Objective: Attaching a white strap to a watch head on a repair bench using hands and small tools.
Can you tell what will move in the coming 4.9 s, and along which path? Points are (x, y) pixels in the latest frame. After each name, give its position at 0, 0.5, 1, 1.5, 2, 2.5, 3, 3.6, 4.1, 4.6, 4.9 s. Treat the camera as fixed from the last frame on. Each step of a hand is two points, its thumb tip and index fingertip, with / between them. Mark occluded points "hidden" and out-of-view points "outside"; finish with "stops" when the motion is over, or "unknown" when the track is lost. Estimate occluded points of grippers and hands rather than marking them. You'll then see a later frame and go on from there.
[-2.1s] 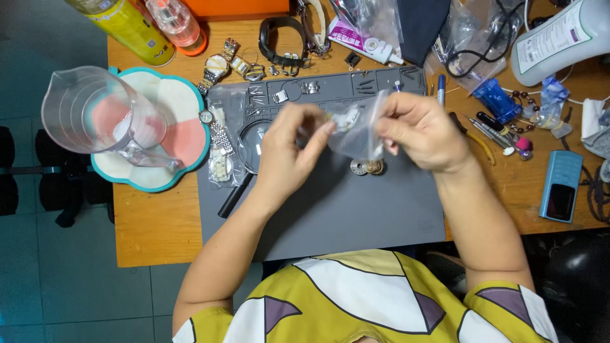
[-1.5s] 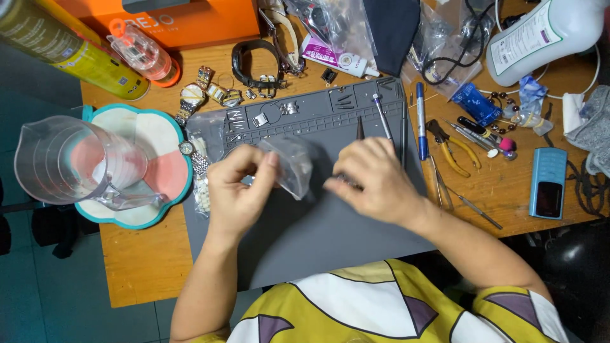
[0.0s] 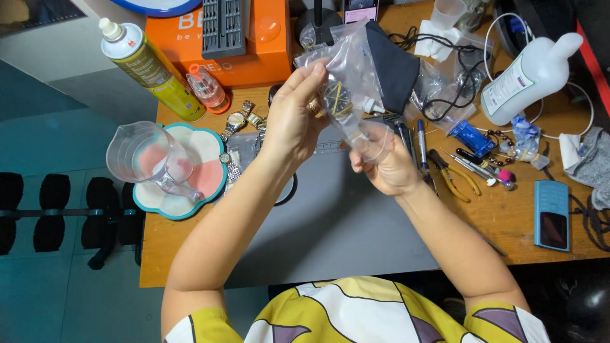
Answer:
clear plastic zip bag: (345, 95) (368, 59) (366, 73) stops
watch with white elastic strap: (341, 107) (459, 69) (377, 116) (320, 176) (326, 170) (330, 169) (323, 163) (311, 158) (341, 182) (331, 168) (330, 169)
thin yellow rubber band: hidden hidden hidden hidden (328, 178) (328, 170) (330, 170) (331, 157) (351, 162) (336, 170) (332, 170)
thin yellow rubber band: hidden hidden hidden hidden (333, 192) hidden hidden (309, 179) hidden hidden hidden
left hand: (322, 67)/(330, 64) (338, 36)/(329, 30) (352, 91)/(368, 110) (324, 182)/(327, 166) (323, 169)/(330, 162) (330, 183)/(329, 158) (321, 176)/(314, 146) (302, 160)/(320, 150) (331, 188)/(338, 183) (319, 172)/(335, 171) (319, 173)/(333, 167)
right hand: (356, 144)/(348, 135) (453, 103)/(452, 99) (389, 123)/(391, 107) (340, 177)/(333, 170) (341, 175)/(335, 176) (338, 170)/(336, 168) (350, 176)/(344, 176) (366, 161)/(358, 155) (372, 147)/(358, 147) (350, 171)/(349, 171) (338, 170)/(336, 167)

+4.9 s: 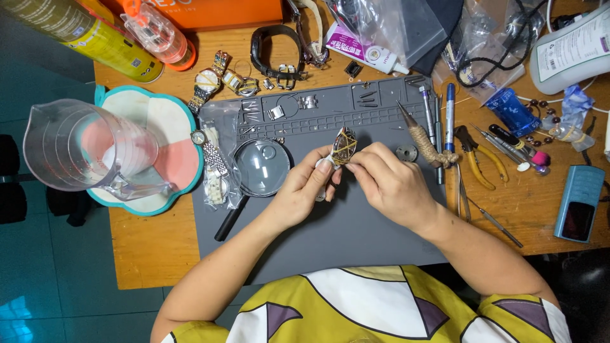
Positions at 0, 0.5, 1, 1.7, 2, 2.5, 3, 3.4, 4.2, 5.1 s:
watch with white elastic strap: (338, 156) (345, 177) (312, 150) (325, 175) (339, 188) (336, 172) (334, 169) (337, 170) (321, 171) (312, 162)
thin yellow rubber band: (343, 164) (372, 177) (373, 161) (375, 139) stops
thin yellow rubber band: hidden hidden (305, 178) (352, 161) (348, 172) (341, 162) (340, 164) (343, 164) (344, 159) (313, 142)
left hand: (325, 164)/(341, 151) (328, 180)/(349, 185) (304, 150)/(327, 148) (331, 202)/(327, 174) (339, 186)/(349, 161) (350, 182)/(335, 160) (347, 181)/(329, 162) (350, 183)/(334, 164) (318, 169)/(331, 156) (304, 150)/(326, 145)
right hand: (351, 164)/(348, 160) (376, 144)/(367, 144) (376, 145)/(367, 147) (360, 165)/(354, 149) (356, 177)/(350, 164) (358, 160)/(354, 160) (357, 162)/(353, 163) (357, 162)/(354, 167) (362, 154)/(351, 152) (385, 240)/(376, 229)

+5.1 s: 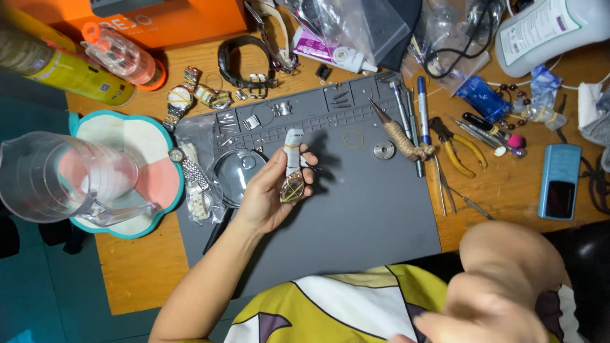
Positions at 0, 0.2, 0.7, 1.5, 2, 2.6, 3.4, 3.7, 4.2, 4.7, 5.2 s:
watch with white elastic strap: (293, 167) (294, 169) (305, 170) (315, 169) (318, 178) (295, 168) (292, 181) (301, 181) (336, 213) (283, 171) (280, 160)
thin yellow rubber band: (292, 147) (292, 149) (305, 162) (320, 169) (320, 170) (303, 157) (315, 162) (309, 169) (367, 114) stops
left hand: (283, 155)/(305, 148) (285, 157)/(305, 149) (320, 181)/(310, 164) (315, 180)/(312, 165) (320, 191)/(318, 174) (284, 156)/(298, 148) (284, 161)/(309, 165) (292, 168)/(316, 171) (332, 210)/(339, 211) (268, 145)/(303, 148) (277, 154)/(294, 141)
right hand: (362, 238)/(351, 228) (331, 183)/(324, 173) (319, 160)/(317, 160) (351, 166)/(346, 169) (351, 160)/(341, 136) (317, 184)/(311, 184) (328, 163)/(321, 146) (315, 172)/(313, 164) (375, 117)/(367, 113) (359, 132)/(361, 128) (358, 132)/(360, 127)

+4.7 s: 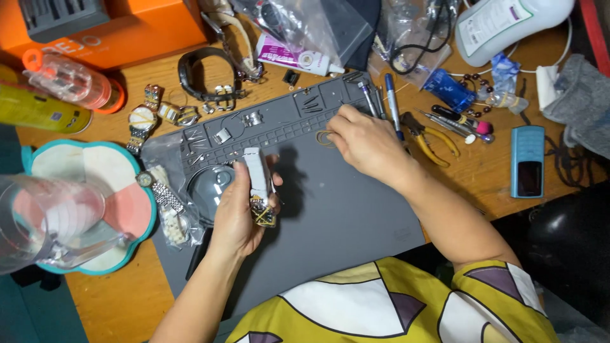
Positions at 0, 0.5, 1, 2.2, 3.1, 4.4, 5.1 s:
watch with white elastic strap: (258, 186) (254, 175) (267, 161) (301, 188) (259, 179) (283, 180) (267, 168)
thin yellow rubber band: (325, 137) (325, 137) (337, 116) (385, 83) stops
thin yellow rubber band: (340, 119) (340, 117) (341, 115) (385, 83) stops
left hand: (239, 162)/(276, 159) (250, 170)/(266, 154) (254, 169)/(261, 149) (264, 180)/(281, 181) (224, 168)/(249, 161) (296, 195)/(288, 165) (285, 186)/(268, 148)
right hand: (331, 137)/(333, 133) (331, 136)/(332, 131) (350, 110)/(349, 113) (313, 176)/(298, 167) (304, 163)/(293, 144) (298, 184)/(292, 185) (318, 210)/(317, 204)

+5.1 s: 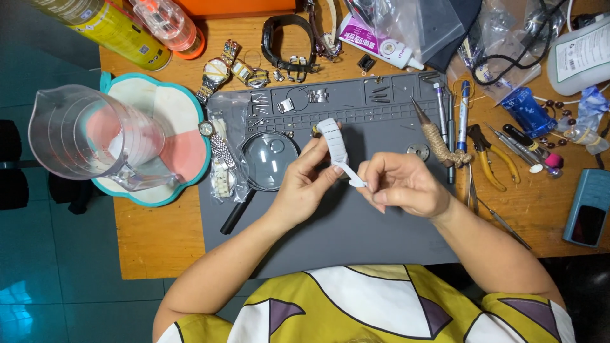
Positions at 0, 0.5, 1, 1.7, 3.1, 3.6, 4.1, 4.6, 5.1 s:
watch with white elastic strap: (333, 145) (310, 137) (342, 156) (329, 154) (344, 151) (337, 142) (317, 121) (328, 132) (337, 156)
left hand: (344, 167)/(337, 126) (323, 155)/(309, 114) (351, 186)/(348, 141) (338, 182)/(334, 127) (337, 151)/(351, 120) (327, 142)/(339, 111) (319, 132)/(310, 91) (325, 141)/(321, 94) (332, 170)/(335, 116)
right hand: (375, 197)/(375, 191) (364, 191)/(356, 196) (362, 168)/(349, 171) (399, 175)/(393, 163) (360, 171)/(356, 161) (374, 181)/(374, 166) (353, 246)/(374, 245) (380, 264)/(373, 248) (366, 271)/(347, 272)

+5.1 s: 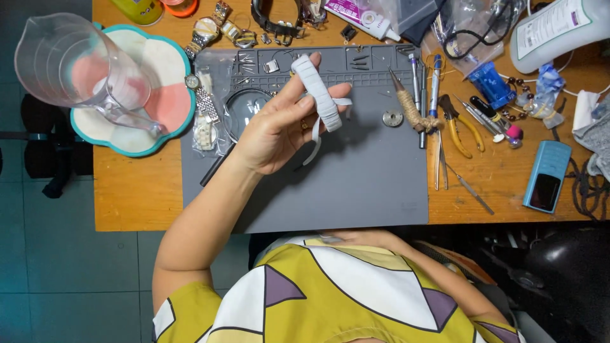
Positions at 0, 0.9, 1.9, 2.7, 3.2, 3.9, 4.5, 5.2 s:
watch with white elastic strap: (317, 92) (318, 93) (327, 91) (308, 76) (329, 98) (330, 102) (291, 65) (295, 74)
left hand: (311, 100)/(317, 58) (317, 102)/(326, 59) (325, 97)/(329, 74) (313, 100)/(305, 55) (329, 108)/(335, 73) (326, 106)/(334, 97) (293, 74)/(290, 48) (298, 76)/(290, 49)
right hand: (345, 244)/(326, 243) (434, 232)/(410, 230) (340, 123)/(344, 109) (352, 119)/(346, 115) (338, 128)/(340, 122) (339, 127)/(352, 116) (331, 159)/(329, 149) (352, 131)/(344, 124)

